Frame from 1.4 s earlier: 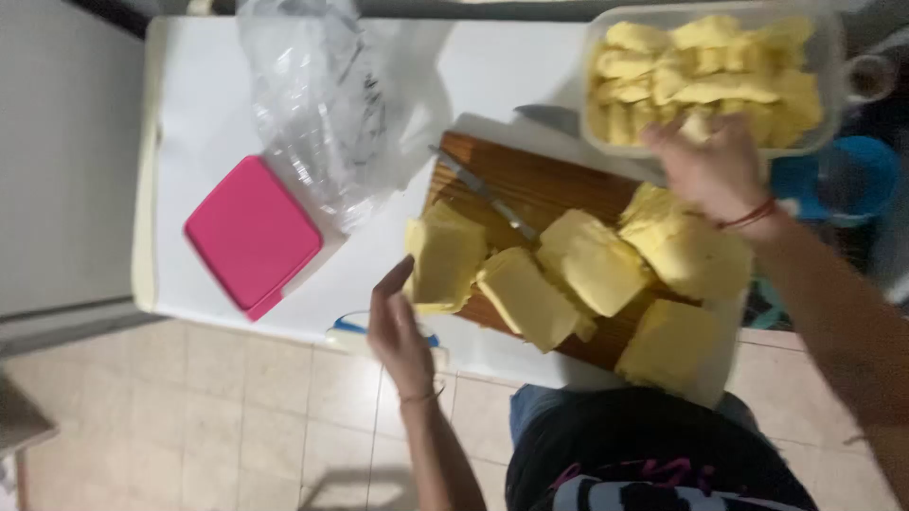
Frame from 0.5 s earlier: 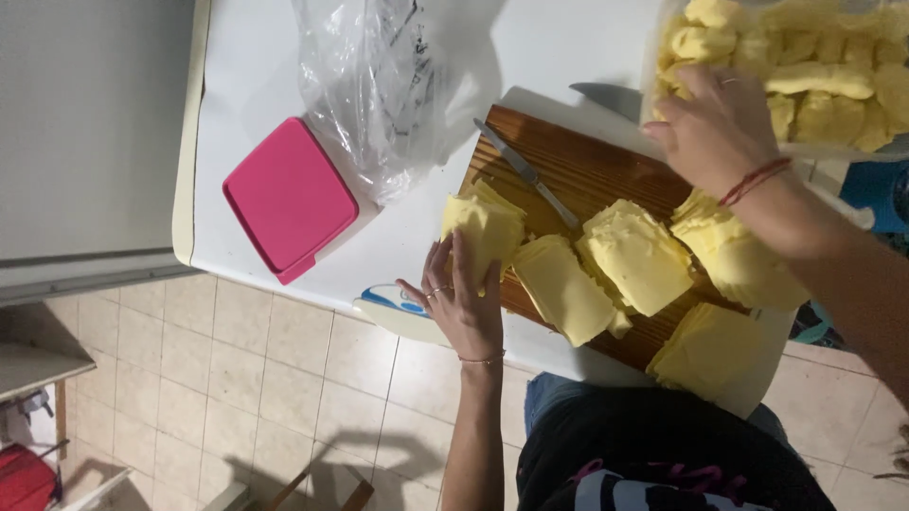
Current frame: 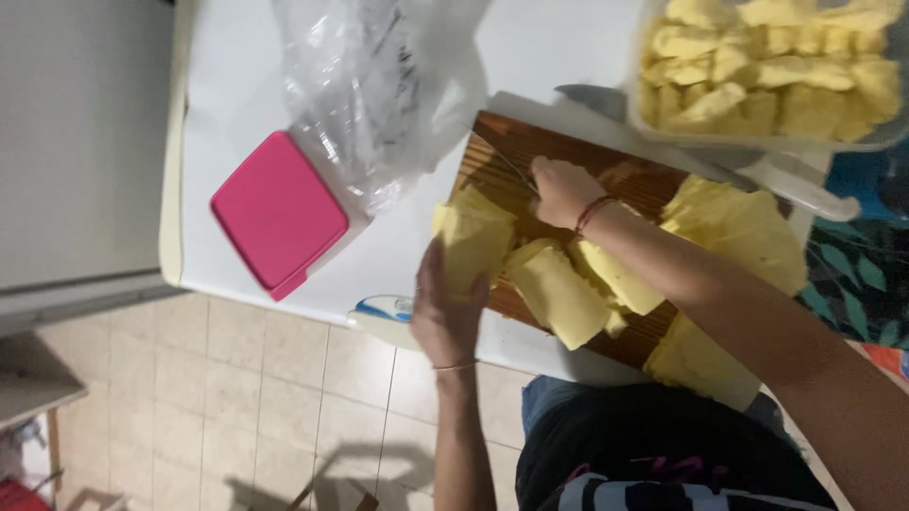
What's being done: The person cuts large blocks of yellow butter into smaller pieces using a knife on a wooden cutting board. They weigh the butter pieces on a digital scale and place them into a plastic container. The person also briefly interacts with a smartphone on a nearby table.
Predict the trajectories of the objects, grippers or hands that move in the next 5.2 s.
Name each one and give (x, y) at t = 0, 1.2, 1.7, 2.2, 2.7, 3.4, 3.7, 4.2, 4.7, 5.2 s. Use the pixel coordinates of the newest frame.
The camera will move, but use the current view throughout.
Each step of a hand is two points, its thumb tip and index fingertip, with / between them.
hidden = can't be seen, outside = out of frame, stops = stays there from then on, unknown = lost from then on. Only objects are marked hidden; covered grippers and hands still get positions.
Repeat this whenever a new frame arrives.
small knife with grey handle: (520, 172) (584, 177) (573, 163) (589, 190) (563, 187) (565, 186) (581, 206) (581, 214) (547, 197) (545, 196)
flat butter slab: (483, 216) (546, 172) (542, 164) (531, 169) (526, 175) (525, 169) (522, 174) stops
left hand: (484, 275)/(437, 239) (534, 182)/(514, 145) (532, 171)/(526, 163) (553, 183)/(531, 169) (532, 198)/(513, 182) (517, 179)/(518, 181) (514, 186)/(516, 180) (506, 200)/(504, 198) (493, 193)/(504, 197) (502, 187)/(500, 178)
right hand: (538, 199)/(540, 181) (621, 227)/(590, 183) (608, 213)/(591, 178) (660, 271)/(628, 220) (606, 267)/(586, 197) (613, 243)/(573, 189) (627, 277)/(599, 220) (638, 282)/(602, 235) (585, 229)/(568, 209) (566, 229)/(561, 222)

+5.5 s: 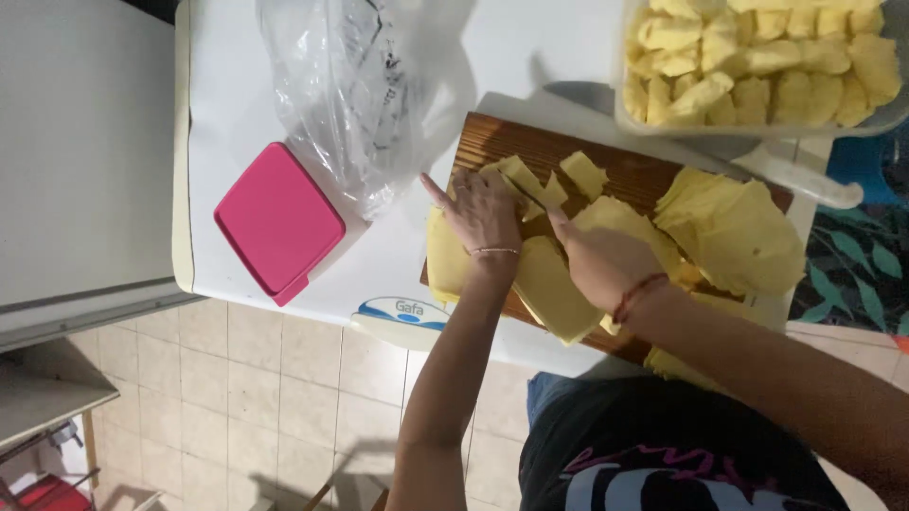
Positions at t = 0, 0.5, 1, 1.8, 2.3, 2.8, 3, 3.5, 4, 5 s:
small knife with grey handle: (531, 199) (545, 206) (581, 224) (533, 134) (543, 156) stops
flat butter slab: (508, 180) (513, 177) (515, 182) (523, 177) (522, 188) stops
small oblong butter piece: (584, 175) (584, 175) (584, 175) (580, 170) (578, 168) outside outside outside outside hidden
left hand: (478, 185)/(488, 187) (470, 187)/(475, 175) (492, 182)/(483, 154) (525, 198)/(513, 156) (513, 178)/(514, 170) (593, 234)/(582, 206) (765, 343)/(743, 305) outside outside (635, 330)/(617, 319)
right hand: (580, 230)/(566, 213) (601, 262)/(561, 203) (659, 285)/(611, 222) (572, 187)/(556, 161) (586, 183)/(586, 156) outside outside outside outside (748, 346)/(735, 326)

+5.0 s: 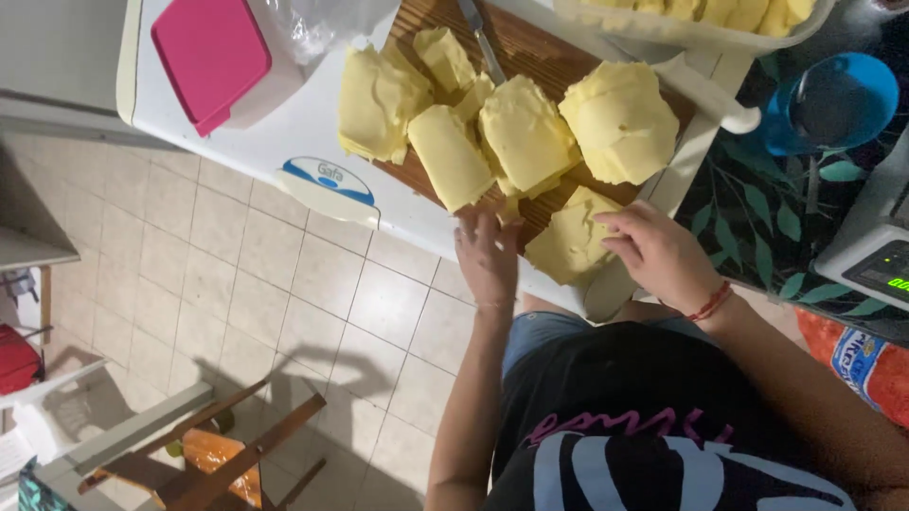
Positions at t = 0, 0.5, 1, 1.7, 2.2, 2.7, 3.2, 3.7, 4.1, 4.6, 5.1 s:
thin butter shaving: (602, 227) (605, 225) (675, 253) (503, 218) (511, 214) (832, 256) (680, 211) (614, 220) (608, 213) (514, 209) (518, 209)
left hand: (519, 219)/(503, 202) (597, 236)/(578, 227) (663, 246)/(657, 250) (514, 216)/(496, 212) (510, 218)/(500, 213) (823, 256)/(815, 247) (680, 208)/(675, 209) (614, 225)/(609, 225) (605, 217)/(602, 218) (526, 220)/(508, 206) (527, 208)/(515, 198)
right hand: (603, 240)/(598, 219) (600, 239)/(614, 217) (730, 257)/(728, 257) outside outside (841, 266)/(848, 255) outside outside outside outside outside

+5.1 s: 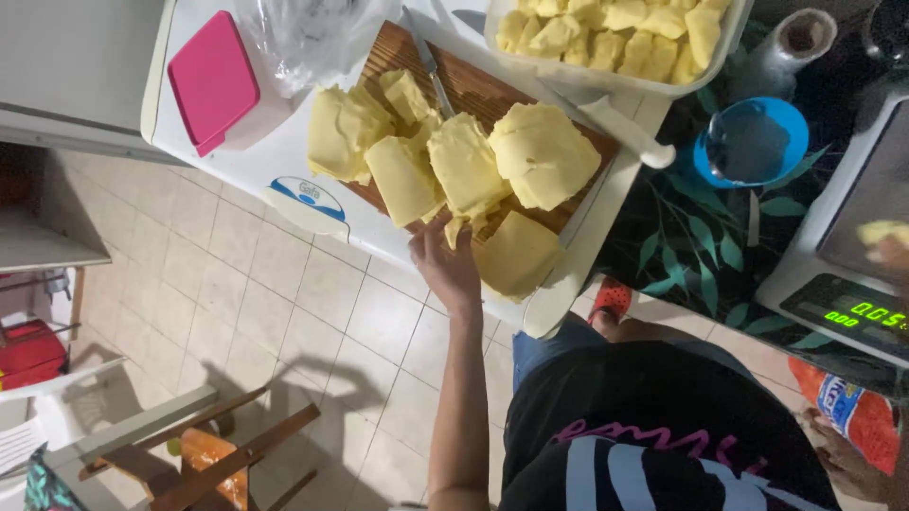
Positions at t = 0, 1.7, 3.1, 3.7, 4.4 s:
small oblong butter piece: (883, 236) (623, 191) hidden (567, 200) (583, 170)
left hand: (466, 230)/(452, 220) (446, 211)/(530, 198) (453, 187)/(488, 235) (409, 249)/(453, 154) (313, 238)/(380, 196)
right hand: (862, 253)/(887, 226) (586, 172)/(594, 181) (563, 188)/(530, 162) (525, 193)/(525, 192) (541, 170)/(552, 182)

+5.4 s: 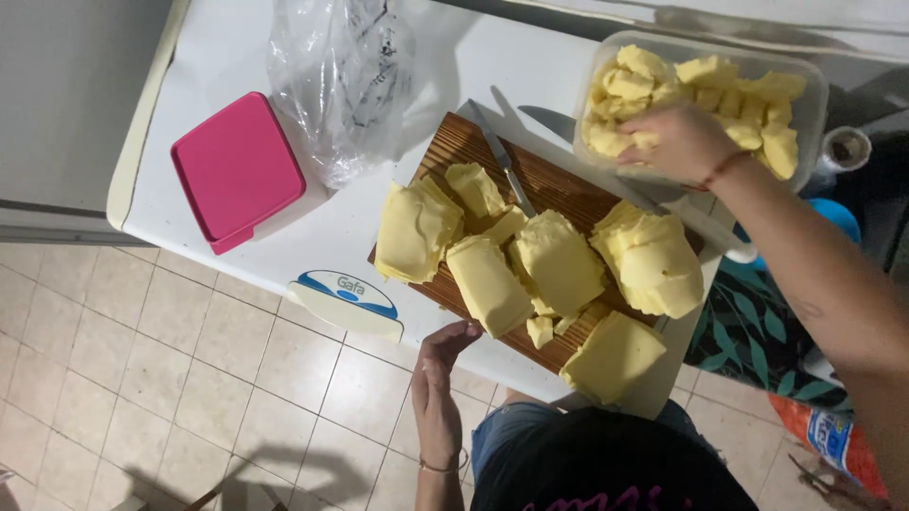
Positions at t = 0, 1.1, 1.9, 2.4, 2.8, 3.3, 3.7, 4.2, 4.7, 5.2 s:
wedge-shaped butter piece: (504, 226) (504, 226) (504, 226) (504, 226) (501, 214) (548, 200) (879, 324) outside stops
left hand: (427, 361)/(468, 332) (551, 347)/(530, 328) (661, 366)/(645, 332) (462, 196)/(455, 169) (496, 212)/(503, 196) (531, 218)/(528, 180) (807, 403)/(763, 316) (788, 411)/(766, 376) (878, 427)/(847, 383) (591, 372)/(584, 370)
right hand: (619, 155)/(618, 130) (575, 331)/(571, 332) (734, 369)/(744, 346) (582, 368)/(586, 343) (540, 347)/(544, 329) (673, 334)/(669, 299) (850, 332)/(863, 298) outside outside outside

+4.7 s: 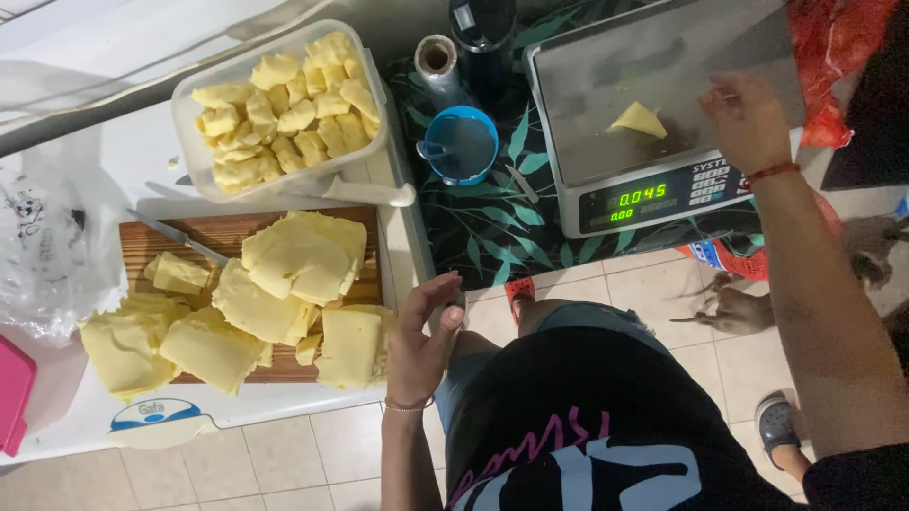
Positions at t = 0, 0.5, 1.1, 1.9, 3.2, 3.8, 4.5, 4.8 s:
wedge-shaped butter piece: (639, 121) (639, 121) (639, 121) (639, 121) (639, 121) (626, 130) (565, 176) (410, 288)
small butter scrap: hidden hidden (306, 353) (428, 309) (637, 147) (632, 151) hidden hidden
left hand: (457, 309)/(452, 278) (308, 373)/(305, 374) (315, 360)/(292, 361) (429, 314)/(411, 314) (425, 323)/(410, 297) (443, 329)/(434, 306) (450, 321)/(438, 283) (376, 269)/(432, 228)
right hand: (708, 97)/(713, 83) (568, 185)/(558, 167) (409, 303)/(393, 291) (439, 322)/(423, 289) (632, 163)/(653, 107) (633, 148)/(644, 122) (565, 197)/(580, 173) (436, 282)/(430, 272)

